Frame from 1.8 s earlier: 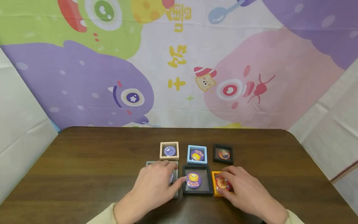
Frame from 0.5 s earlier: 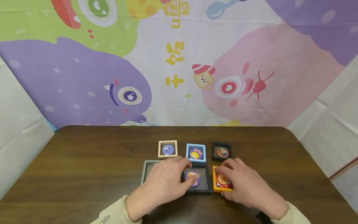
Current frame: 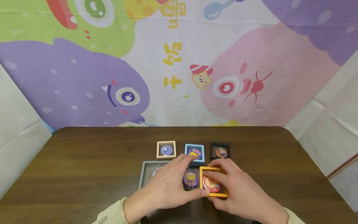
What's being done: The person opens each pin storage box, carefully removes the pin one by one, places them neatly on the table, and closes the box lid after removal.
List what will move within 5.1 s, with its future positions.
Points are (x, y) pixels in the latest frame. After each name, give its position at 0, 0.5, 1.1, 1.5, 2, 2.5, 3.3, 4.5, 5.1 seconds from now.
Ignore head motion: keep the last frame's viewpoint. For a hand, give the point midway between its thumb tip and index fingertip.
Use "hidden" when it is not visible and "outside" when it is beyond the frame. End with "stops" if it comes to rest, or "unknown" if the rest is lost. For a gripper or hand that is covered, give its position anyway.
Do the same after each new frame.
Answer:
orange pin storage box: (214, 182) (209, 180) (208, 178) (206, 175) (206, 172) (207, 172) (207, 173) (206, 173) (203, 176)
red round pin: (213, 183) (208, 181) (206, 179) (204, 175) (203, 172) (204, 172) (204, 173) (202, 172) (200, 175)
left hand: (200, 170) (203, 176) (202, 176) (200, 173) (199, 170) (200, 169) (200, 172) (198, 171) (198, 169)
right hand: (203, 182) (204, 184) (202, 183) (202, 179) (203, 174) (204, 173) (207, 166) (206, 167) (203, 170)

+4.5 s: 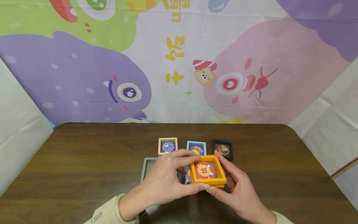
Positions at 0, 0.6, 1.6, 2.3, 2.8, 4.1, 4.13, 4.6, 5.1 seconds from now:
orange pin storage box: (208, 171) (205, 174) (201, 176) (199, 178) (198, 178) (201, 178) (202, 179) (205, 185) (204, 187)
red round pin: (205, 170) (202, 173) (199, 178) (198, 179) (197, 181) (200, 181) (201, 182) (204, 188) (203, 190)
left hand: (201, 169) (200, 167) (194, 163) (191, 161) (191, 160) (193, 160) (193, 161) (196, 166) (196, 170)
right hand: (209, 165) (205, 168) (203, 169) (200, 172) (199, 173) (202, 177) (201, 177) (195, 187) (194, 188)

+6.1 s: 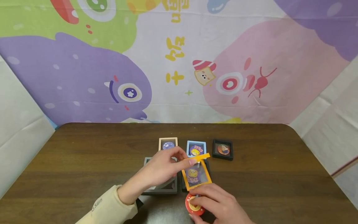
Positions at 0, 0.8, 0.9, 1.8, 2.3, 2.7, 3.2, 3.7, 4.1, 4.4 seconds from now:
red round pin: (195, 204) (196, 217) stops
left hand: (189, 159) (190, 162) (191, 163) (191, 164) (189, 161) (188, 159) (189, 158) (187, 156) (192, 164) (193, 166)
right hand: (188, 205) (189, 219) (189, 219) (188, 219) (190, 207) (193, 198) (201, 189) (204, 187) (205, 185) (207, 183)

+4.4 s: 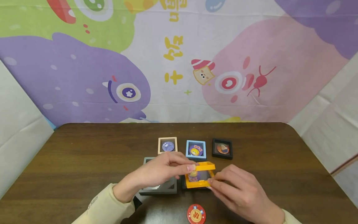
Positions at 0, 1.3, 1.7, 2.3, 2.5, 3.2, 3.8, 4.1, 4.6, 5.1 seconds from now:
orange pin storage box: (199, 175) (200, 174) (199, 174) (198, 174) (198, 176) (204, 176) (221, 174) (224, 175) (223, 178) (223, 174)
left hand: (193, 166) (195, 176) (194, 178) (195, 179) (194, 178) (196, 175) (194, 167) stops
right hand: (206, 182) (206, 180) (205, 181) (203, 183) (202, 186) (203, 185) (219, 182) (223, 182) stops

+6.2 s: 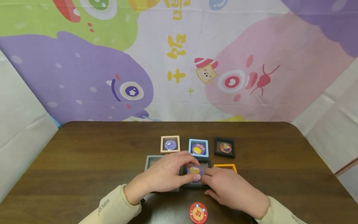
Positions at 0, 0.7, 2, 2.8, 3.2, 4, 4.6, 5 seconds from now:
large black pin storage box: (198, 173) (199, 170) (200, 163) (205, 155) (206, 156) (206, 158) stops
purple pin with yellow cartoon face: (195, 173) (197, 171) (198, 163) (198, 154) (200, 156) (200, 158) stops
left hand: (197, 170) (195, 167) (196, 165) (195, 157) (197, 159) (197, 162) stops
right hand: (202, 186) (205, 181) (209, 175) (205, 154) (206, 154) stops

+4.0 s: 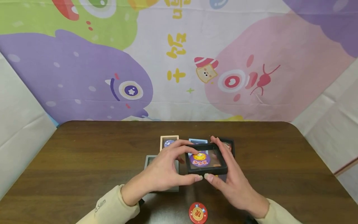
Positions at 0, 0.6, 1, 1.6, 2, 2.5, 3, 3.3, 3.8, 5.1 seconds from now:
large black pin storage box: (206, 159) (207, 159) (206, 160) (203, 163) (201, 165) (199, 167) (198, 167) (198, 166) (197, 166) (203, 178)
purple pin with yellow cartoon face: (200, 159) (201, 159) (200, 160) (197, 163) (196, 166) (194, 168) (193, 170) (194, 171) (193, 171) (198, 184)
left hand: (197, 162) (198, 163) (198, 163) (195, 162) (193, 156) (189, 151) (187, 149) (185, 148) (184, 148) (192, 159)
right hand: (207, 153) (208, 152) (208, 153) (204, 156) (203, 157) (198, 162) (199, 163) (201, 164) (201, 164) (194, 184)

